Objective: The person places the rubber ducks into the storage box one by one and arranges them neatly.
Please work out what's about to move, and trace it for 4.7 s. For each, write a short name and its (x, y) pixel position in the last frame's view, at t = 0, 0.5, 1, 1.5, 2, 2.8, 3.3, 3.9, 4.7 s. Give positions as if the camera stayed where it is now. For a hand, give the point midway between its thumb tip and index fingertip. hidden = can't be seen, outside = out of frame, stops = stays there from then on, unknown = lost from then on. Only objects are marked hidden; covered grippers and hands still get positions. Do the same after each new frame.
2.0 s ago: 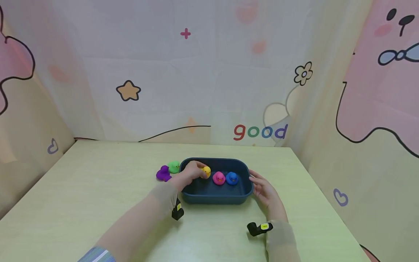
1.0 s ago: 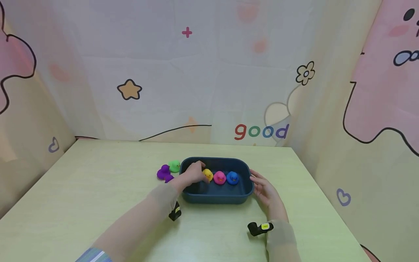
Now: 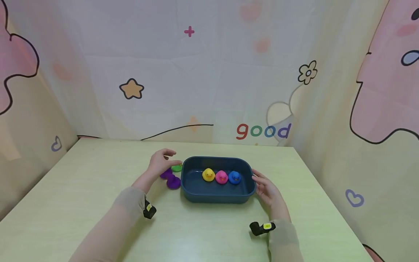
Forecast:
purple rubber duck: (166, 173) (166, 173) (167, 170) (164, 169) (160, 169) stops
left hand: (183, 155) (177, 162) (174, 167) (172, 166) (167, 166) stops

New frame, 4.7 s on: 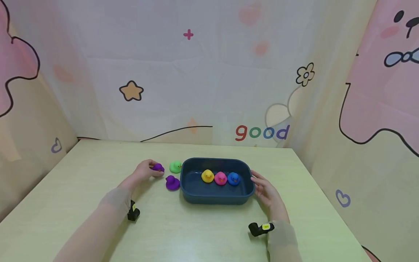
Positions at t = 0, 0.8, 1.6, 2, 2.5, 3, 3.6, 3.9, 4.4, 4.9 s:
purple rubber duck: (158, 169) (157, 164) (174, 157) (195, 160) (222, 171) (235, 183) (237, 188) (237, 189) stops
left hand: (167, 167) (166, 162) (182, 156) (201, 158) (227, 170) (238, 181) (240, 186) (239, 188) (238, 189) (235, 185)

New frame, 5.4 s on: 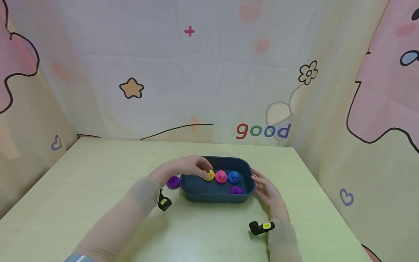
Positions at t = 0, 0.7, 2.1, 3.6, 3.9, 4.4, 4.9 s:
purple rubber duck: (173, 182) (173, 182) (171, 177) (163, 174) stops
left hand: (213, 170) (185, 163) (177, 172) (169, 164) (167, 164) (169, 170) (170, 171)

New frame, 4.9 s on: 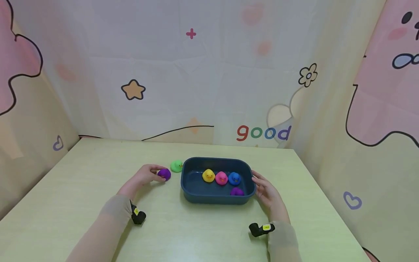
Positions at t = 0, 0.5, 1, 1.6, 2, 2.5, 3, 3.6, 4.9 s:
purple rubber duck: (164, 174) (162, 172) (161, 168) (164, 166) (173, 161) (192, 159) (209, 171) (221, 181) (223, 190)
left hand: (171, 172) (170, 169) (169, 167) (172, 164) (180, 159) (197, 158) (213, 168) (224, 178) (225, 188)

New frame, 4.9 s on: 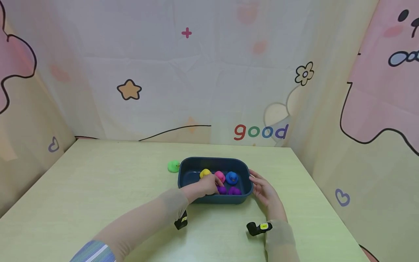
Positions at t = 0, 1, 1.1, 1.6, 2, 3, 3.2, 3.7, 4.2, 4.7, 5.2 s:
green rubber duck: (174, 167) (174, 167) (174, 167) (174, 167) (174, 167) (173, 166) (173, 166) (172, 164) (167, 160) (166, 160) (174, 158)
left hand: (223, 188) (204, 160) (199, 156) (183, 154) (182, 158) (182, 163) (182, 164) (181, 162) (177, 158) (176, 157) (183, 156)

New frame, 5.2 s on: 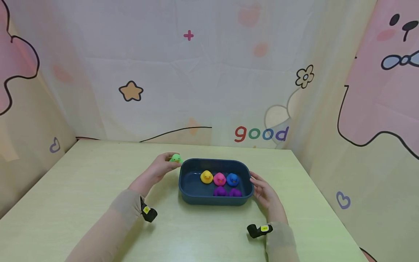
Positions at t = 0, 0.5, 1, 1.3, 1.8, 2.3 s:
green rubber duck: (175, 159) (194, 166) (204, 175) (206, 180) (208, 188) (207, 190)
left hand: (184, 157) (199, 163) (211, 173) (212, 178) (213, 185) (211, 187)

